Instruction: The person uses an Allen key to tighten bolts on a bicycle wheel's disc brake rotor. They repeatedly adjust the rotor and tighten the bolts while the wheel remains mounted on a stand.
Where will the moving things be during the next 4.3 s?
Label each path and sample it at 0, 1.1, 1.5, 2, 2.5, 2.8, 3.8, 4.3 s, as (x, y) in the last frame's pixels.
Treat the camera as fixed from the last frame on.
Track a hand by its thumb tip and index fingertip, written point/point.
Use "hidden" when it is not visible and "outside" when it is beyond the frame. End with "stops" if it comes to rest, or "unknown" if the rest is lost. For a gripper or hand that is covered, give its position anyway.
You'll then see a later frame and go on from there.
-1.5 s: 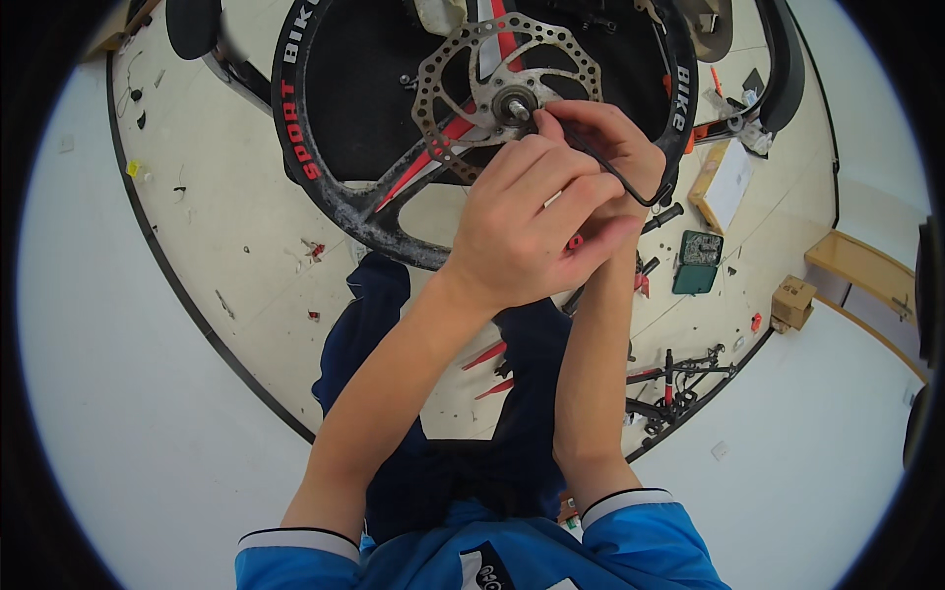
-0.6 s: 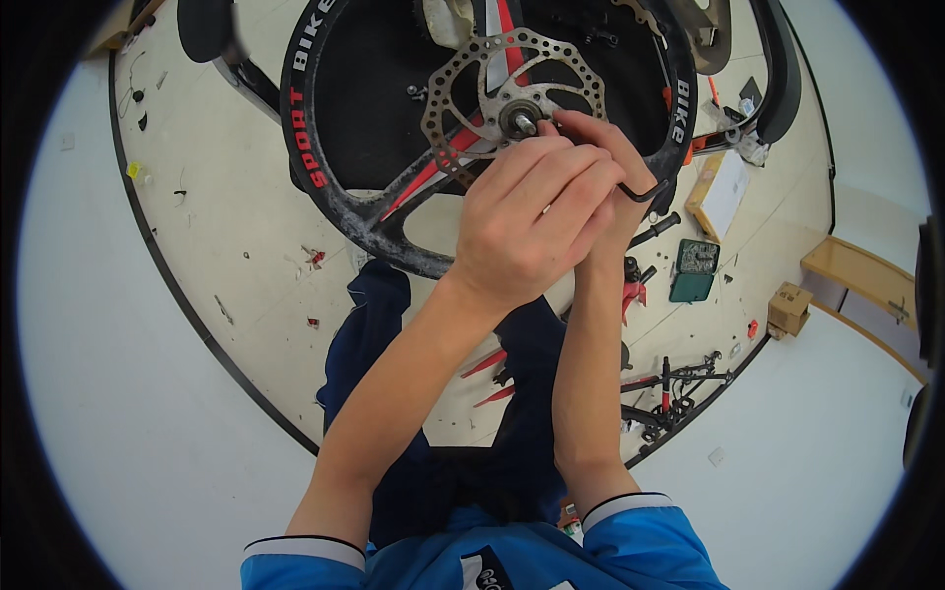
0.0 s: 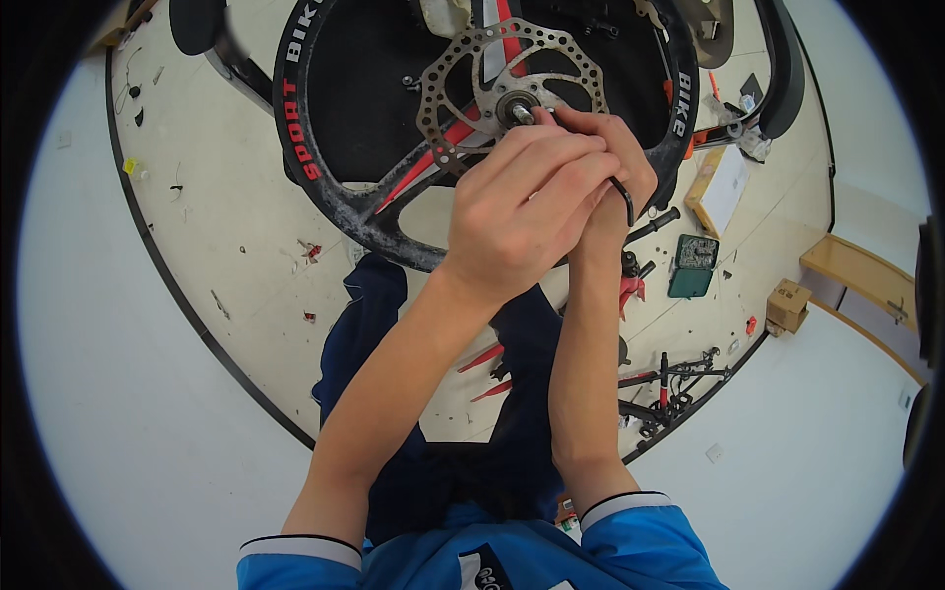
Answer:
black Allen key: (614, 183) (584, 177) (600, 170) (580, 197) (572, 166) (586, 161) (592, 161) (598, 147)
left hand: (584, 170)/(599, 158) (570, 158)/(582, 140) (566, 153)/(586, 132) (558, 166)/(575, 148) (562, 163)/(567, 138) (559, 171)/(584, 154) (441, 93)/(408, 67) (471, 87)/(431, 67)
right hand: (542, 127)/(563, 114) (545, 123)/(560, 116) (546, 134)/(555, 107) (556, 131)/(565, 123) (548, 142)/(560, 111) (550, 155)/(565, 111) (567, 132)/(572, 112) (561, 126)/(571, 113)

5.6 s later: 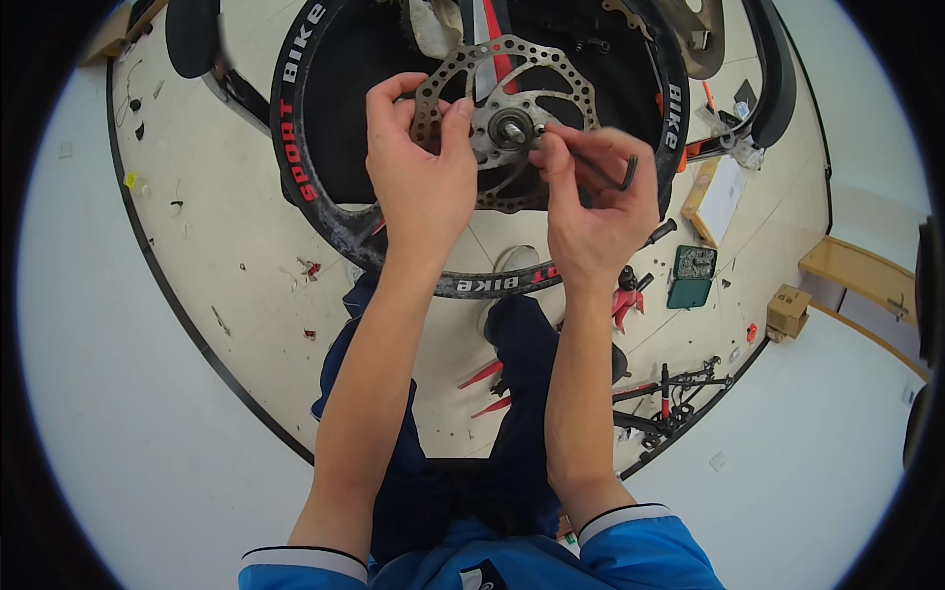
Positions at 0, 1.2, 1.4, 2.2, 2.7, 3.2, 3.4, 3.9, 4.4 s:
black Allen key: (591, 162) (574, 166) (550, 163) (598, 169) (601, 169) (611, 166) (623, 167) (602, 152) (577, 143)
left hand: (466, 103)/(430, 87) (467, 99)/(430, 81) (467, 99)/(430, 81) (469, 99)/(432, 80) (467, 97)/(430, 79) (479, 97)/(443, 66) (564, 177)/(568, 164) (466, 114)/(460, 104) (450, 108)/(428, 91)
right hand: (553, 138)/(563, 141) (534, 133)/(559, 133) (543, 136)/(555, 125) (540, 131)/(559, 138) (544, 131)/(561, 135) (551, 132)/(573, 114) (585, 137)/(607, 114) (609, 159)/(584, 170) (595, 150)/(593, 132)

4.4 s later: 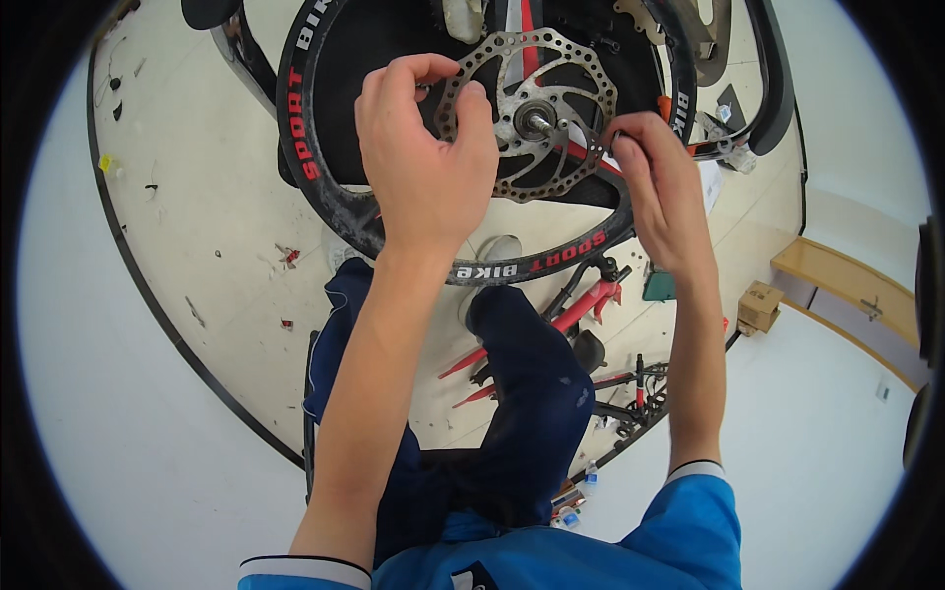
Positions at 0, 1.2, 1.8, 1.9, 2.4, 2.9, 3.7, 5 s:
black Allen key: (591, 139) (571, 127) (565, 126) (568, 123) (600, 156) (614, 190) (611, 154) (576, 126)
small rotor bolt: (563, 125) (563, 125) (559, 123) (560, 120) (542, 128) (526, 135) (526, 135) (558, 124)
left hand: (472, 93)/(451, 74) (500, 100)/(466, 84) (500, 103)/(464, 94) (501, 105)/(465, 93) (506, 112)/(477, 105) (436, 93)/(459, 119) (441, 78)/(456, 116) (459, 77)/(474, 110)
right hand: (608, 147)/(607, 129) (612, 120)/(574, 115) (564, 137)/(568, 134) (564, 136)/(571, 138) (597, 168)/(595, 161) (599, 145)/(603, 141) (586, 129)/(584, 127) (600, 144)/(592, 124)

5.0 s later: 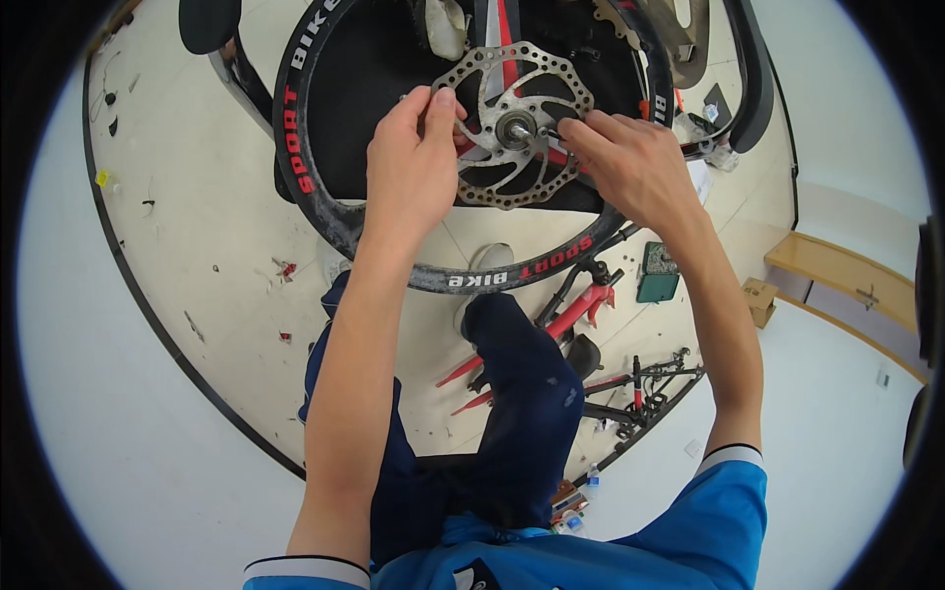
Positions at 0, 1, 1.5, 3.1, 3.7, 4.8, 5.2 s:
black Allen key: (558, 134) (563, 132) (575, 126) (558, 136) (552, 139) (557, 148) (565, 151)
left hand: (445, 93)/(460, 124) (481, 106)/(453, 115) (513, 136)/(446, 71) (549, 176)/(492, 57) (559, 172)/(502, 56) (395, 108)/(396, 94) (423, 99)/(417, 88)
right hand: (583, 151)/(573, 132) (563, 141)/(579, 127) (562, 136)/(608, 108) (563, 143)/(564, 123) (559, 152)/(581, 106) (565, 141)/(574, 153) (576, 148)/(578, 157)

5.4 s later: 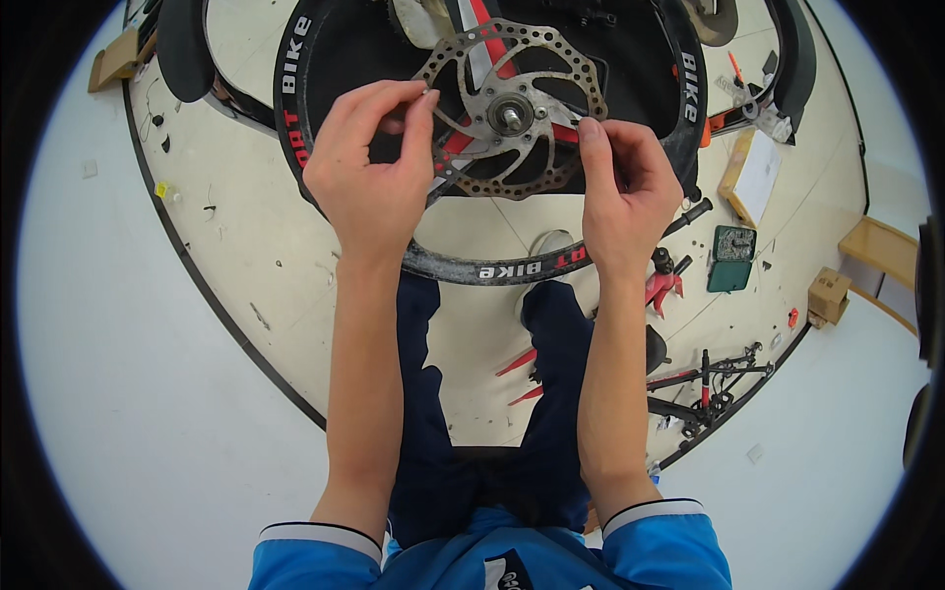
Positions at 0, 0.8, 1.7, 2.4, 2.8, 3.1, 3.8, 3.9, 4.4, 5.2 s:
black Allen key: (570, 127) (561, 124) (563, 124) (595, 187) (598, 150) (584, 132) (573, 133) (567, 131) (541, 128) (512, 137)
small rotor bolt: (427, 91) (478, 117) (492, 125) (490, 116) (485, 119) stops
left hand: (426, 100)/(418, 88) (467, 128)/(472, 110) (482, 131)/(476, 131) (485, 120)/(477, 120) (481, 128)/(479, 113) (480, 129)/(478, 115) (477, 131)/(479, 113) (479, 132)/(480, 114) (483, 136)/(485, 112) (478, 132)/(483, 106)
right hand: (584, 124)/(591, 134) (570, 130)/(575, 133) (574, 130)/(575, 132) (616, 123)/(600, 128) (667, 127)/(630, 128) (659, 124)/(625, 121) (629, 124)/(602, 117) (625, 125)/(599, 116) (568, 130)/(565, 113) (498, 148)/(506, 120)

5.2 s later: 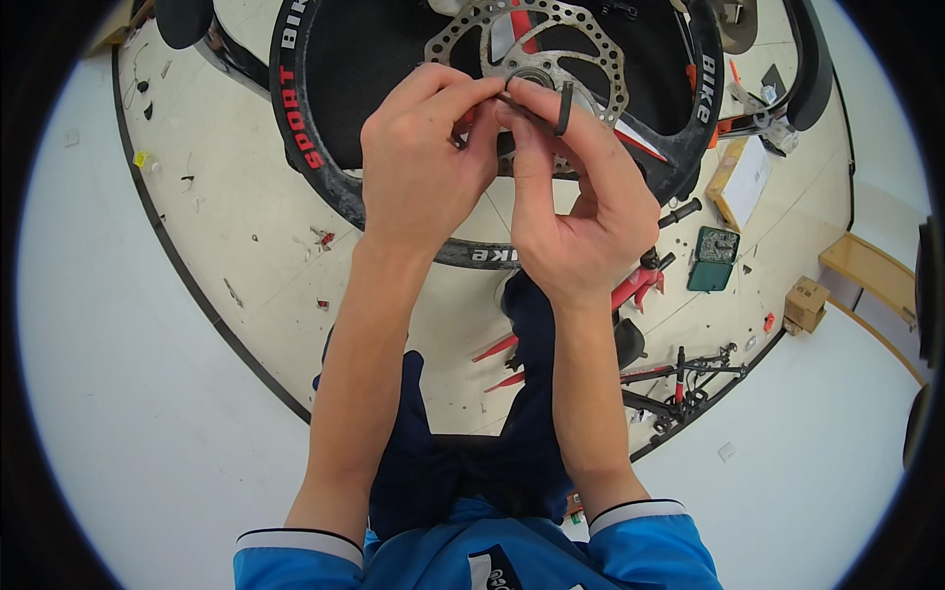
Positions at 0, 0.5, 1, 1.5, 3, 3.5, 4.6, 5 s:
black Allen key: (537, 115) (542, 124) (574, 120) (575, 122) (551, 131) (540, 127) (580, 117) (579, 118)
right hand: (520, 125)/(534, 96) (523, 123)/(538, 99) (554, 121)/(572, 103) (546, 118)/(568, 100) (516, 125)/(528, 97) (520, 121)/(538, 103) (543, 113)/(565, 97) (537, 115)/(561, 98)

